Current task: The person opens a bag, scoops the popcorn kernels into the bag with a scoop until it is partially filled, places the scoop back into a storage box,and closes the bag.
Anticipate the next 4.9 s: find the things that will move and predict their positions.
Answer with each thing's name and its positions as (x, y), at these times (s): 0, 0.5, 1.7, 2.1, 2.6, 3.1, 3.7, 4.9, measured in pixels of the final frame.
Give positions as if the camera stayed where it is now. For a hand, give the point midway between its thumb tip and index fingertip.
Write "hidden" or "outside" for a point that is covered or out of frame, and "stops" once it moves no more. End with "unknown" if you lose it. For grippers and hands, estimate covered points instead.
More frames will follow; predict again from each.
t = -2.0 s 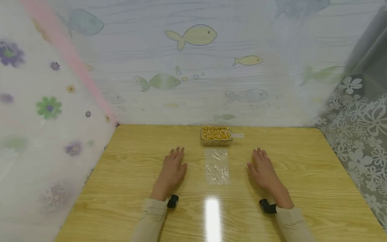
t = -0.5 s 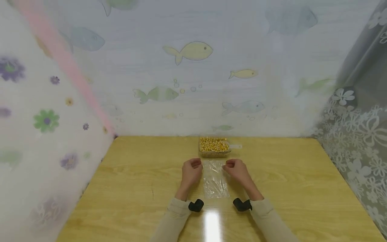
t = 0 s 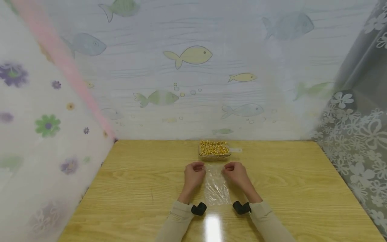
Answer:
clear plastic zip bag: (216, 185) (217, 184) (219, 199) (216, 201) (215, 195) (218, 191) stops
left hand: (203, 167) (205, 165) (208, 175) (206, 178) (201, 176) (204, 171) (211, 168) (209, 171)
right hand: (222, 169) (220, 166) (223, 179) (220, 184) (221, 178) (223, 174) (219, 176) (217, 179)

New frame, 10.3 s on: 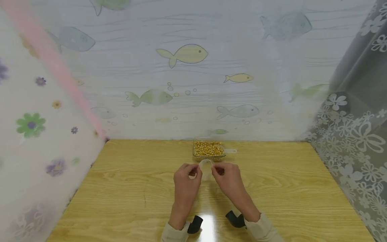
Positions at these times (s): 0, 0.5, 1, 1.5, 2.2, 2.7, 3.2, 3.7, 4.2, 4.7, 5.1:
left hand: (198, 167) (197, 167) (195, 166) (192, 167) stops
right hand: (209, 168) (209, 169) (208, 169) (209, 166) (213, 162) (224, 160) (232, 158) (229, 151) (228, 150) (229, 148) (228, 143)

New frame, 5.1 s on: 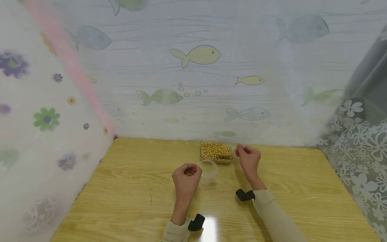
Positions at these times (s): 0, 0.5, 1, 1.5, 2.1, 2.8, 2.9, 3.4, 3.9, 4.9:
translucent plastic scoop: (228, 151) (228, 151) (228, 148) (232, 147) (227, 148) (227, 145) (226, 145) (227, 147) (223, 150) (223, 160)
right hand: (236, 145) (236, 143) (238, 140) (243, 138) (238, 146) (240, 146) (240, 146) (242, 147) (241, 147) (243, 152)

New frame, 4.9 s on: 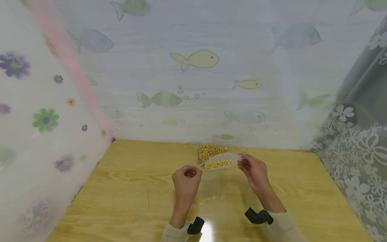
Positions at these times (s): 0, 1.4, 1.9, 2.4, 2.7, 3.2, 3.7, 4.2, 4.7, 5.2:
translucent plastic scoop: (221, 161) (220, 166) (220, 167) (230, 154) (229, 154) (226, 155) (225, 155) (224, 155) (223, 154) (220, 155)
right hand: (240, 154) (232, 156) (232, 157) (243, 151) (237, 151) (234, 151) (236, 152) stops

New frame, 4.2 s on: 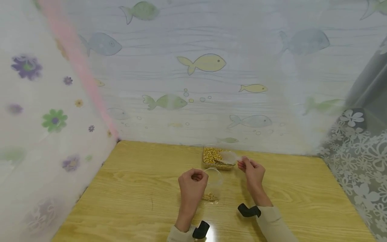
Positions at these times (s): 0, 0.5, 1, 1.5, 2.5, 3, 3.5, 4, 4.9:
translucent plastic scoop: (229, 158) (228, 157) (225, 158) (225, 157) (227, 160) (231, 164) (234, 169) stops
right hand: (240, 156) (240, 159) (241, 159) (242, 159) (244, 159) (248, 160) stops

